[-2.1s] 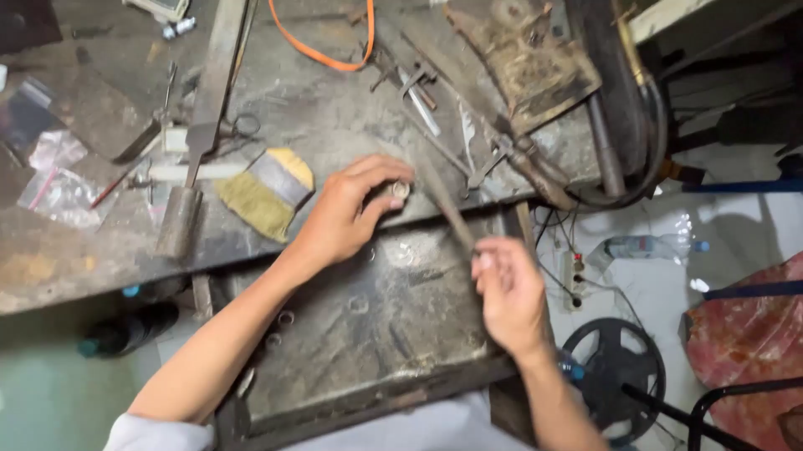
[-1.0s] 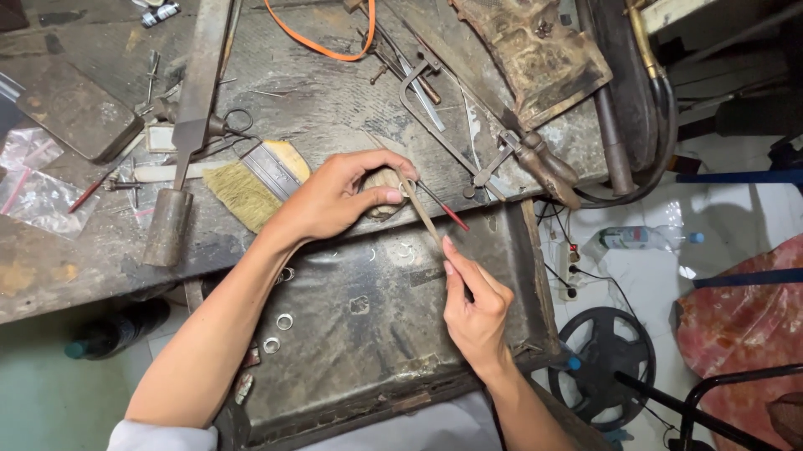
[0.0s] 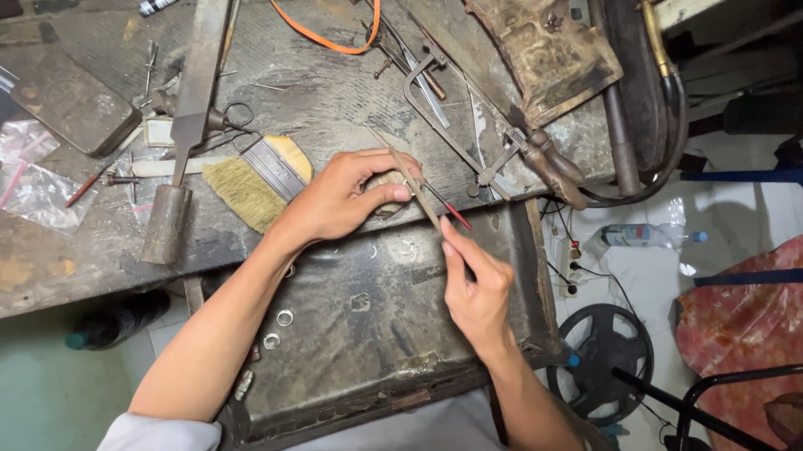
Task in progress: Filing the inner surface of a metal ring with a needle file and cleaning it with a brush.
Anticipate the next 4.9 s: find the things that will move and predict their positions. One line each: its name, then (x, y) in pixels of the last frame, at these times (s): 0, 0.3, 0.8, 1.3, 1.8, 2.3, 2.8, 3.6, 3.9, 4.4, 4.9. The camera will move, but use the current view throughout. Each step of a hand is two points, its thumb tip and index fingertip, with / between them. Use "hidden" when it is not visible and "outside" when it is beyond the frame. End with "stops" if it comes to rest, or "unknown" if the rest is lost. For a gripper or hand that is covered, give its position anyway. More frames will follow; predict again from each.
slim tapered metal file: (423, 199) (419, 194) (427, 208) (423, 192) (406, 166) (403, 165) (408, 176) (415, 180) (432, 212) stops
right hand: (450, 248)/(442, 230) (447, 244)/(437, 226) (450, 250)/(440, 231) (448, 239)/(438, 216) (435, 213)/(424, 195) (433, 210)/(423, 191) (437, 223)/(428, 201) (440, 224)/(431, 205) (452, 254)/(445, 236) stops

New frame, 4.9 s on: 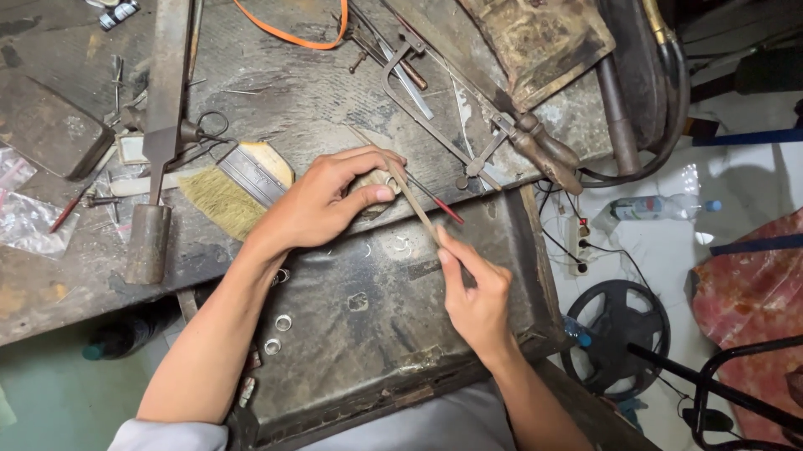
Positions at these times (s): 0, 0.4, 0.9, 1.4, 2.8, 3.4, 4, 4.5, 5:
slim tapered metal file: (418, 209) (417, 206) (417, 208) (410, 204) (387, 161) (400, 182) (417, 207) (415, 201) (414, 200)
right hand: (442, 253)/(432, 234) (439, 250)/(430, 231) (442, 254)/(433, 235) (440, 254)/(430, 230) (423, 210)/(411, 188) (427, 231)/(417, 209) (440, 250)/(433, 231) (437, 246)/(430, 226) (439, 244)/(430, 223)

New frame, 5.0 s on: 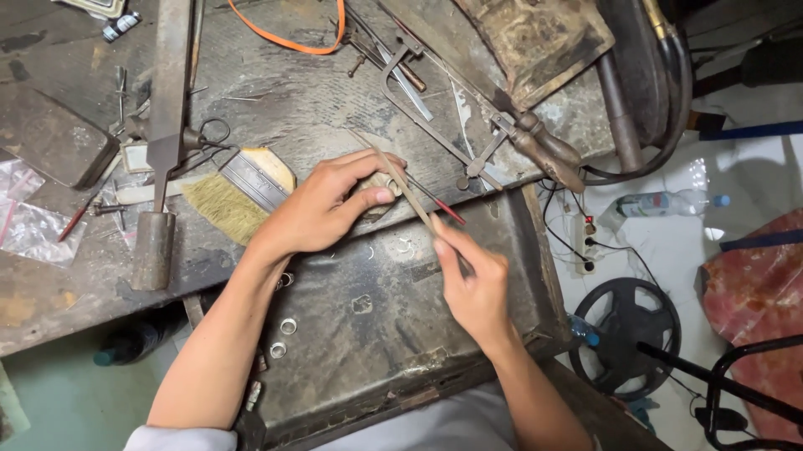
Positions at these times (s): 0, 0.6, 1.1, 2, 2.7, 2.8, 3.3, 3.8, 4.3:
slim tapered metal file: (413, 202) (423, 220) (423, 220) (388, 172) (409, 207) (416, 211) (419, 210) (419, 204) (414, 201)
right hand: (439, 245)/(429, 224) (447, 261)/(441, 241) (449, 263)/(443, 244) (421, 215)/(409, 198) (436, 247)/(425, 230) (442, 252)/(433, 238) (444, 254)/(441, 230) (443, 249)/(441, 225) (438, 245)/(437, 220)

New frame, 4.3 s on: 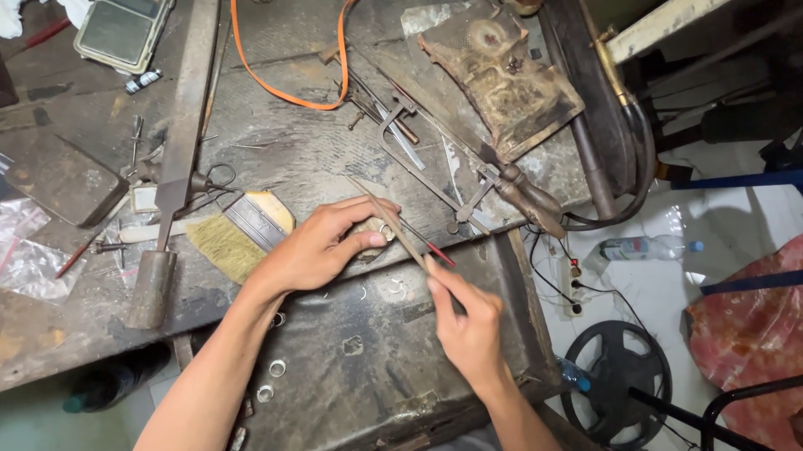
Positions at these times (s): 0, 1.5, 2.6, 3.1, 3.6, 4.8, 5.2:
slim tapered metal file: (406, 243) (397, 230) (384, 210) (385, 212) (384, 210) (410, 262) (399, 260)
left hand: (386, 235)/(400, 227) (386, 236)/(401, 227) (389, 237)/(393, 229) (389, 236)/(395, 232) (388, 235)/(399, 230) (398, 246)/(376, 243) (391, 249)/(380, 222)
right hand: (429, 286)/(428, 262) (423, 275)/(421, 251) (415, 253)/(405, 236) (414, 251)/(404, 233) (413, 251)/(404, 233) (425, 320)/(423, 301) (418, 313)/(413, 290)

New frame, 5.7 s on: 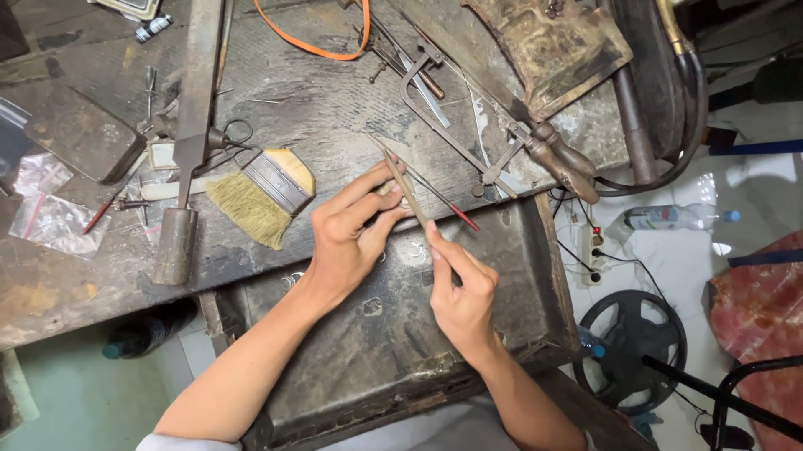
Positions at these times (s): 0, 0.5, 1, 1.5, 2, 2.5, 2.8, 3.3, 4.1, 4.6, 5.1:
slim tapered metal file: (412, 200) (405, 190) (398, 184) (404, 193) (410, 205) (413, 202) (395, 174) (402, 184) (428, 214) (418, 213) (409, 195)
right hand: (438, 248)/(424, 229) (439, 236)/(423, 220) (433, 229)/(415, 213) (441, 241)/(425, 225) (440, 247)/(423, 231) (444, 245)/(427, 229) (431, 219)/(412, 206) (436, 228)/(417, 211) (455, 263)/(447, 239) (442, 259)/(433, 237) (436, 245)/(424, 226)

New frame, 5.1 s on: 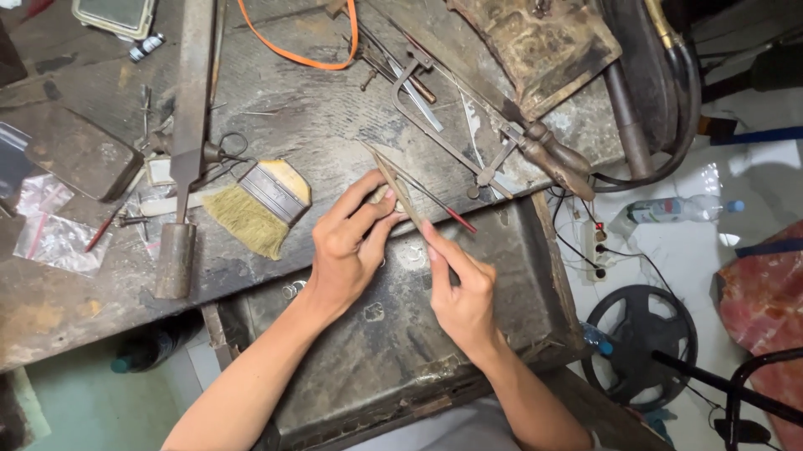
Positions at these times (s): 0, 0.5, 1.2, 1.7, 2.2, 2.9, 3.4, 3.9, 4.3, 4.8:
slim tapered metal file: (405, 202) (410, 209) (404, 196) (400, 187) (399, 185) (412, 214) (413, 213) (410, 202) (411, 212) (409, 199)
right hand: (434, 250)/(421, 231) (440, 258)/(428, 236) (436, 244)/(424, 223) (433, 232)/(417, 209) (428, 228)/(413, 207) (443, 259)/(430, 237) (446, 258)/(433, 235) (442, 250)/(429, 227) (444, 258)/(432, 236) (440, 244)/(427, 222)

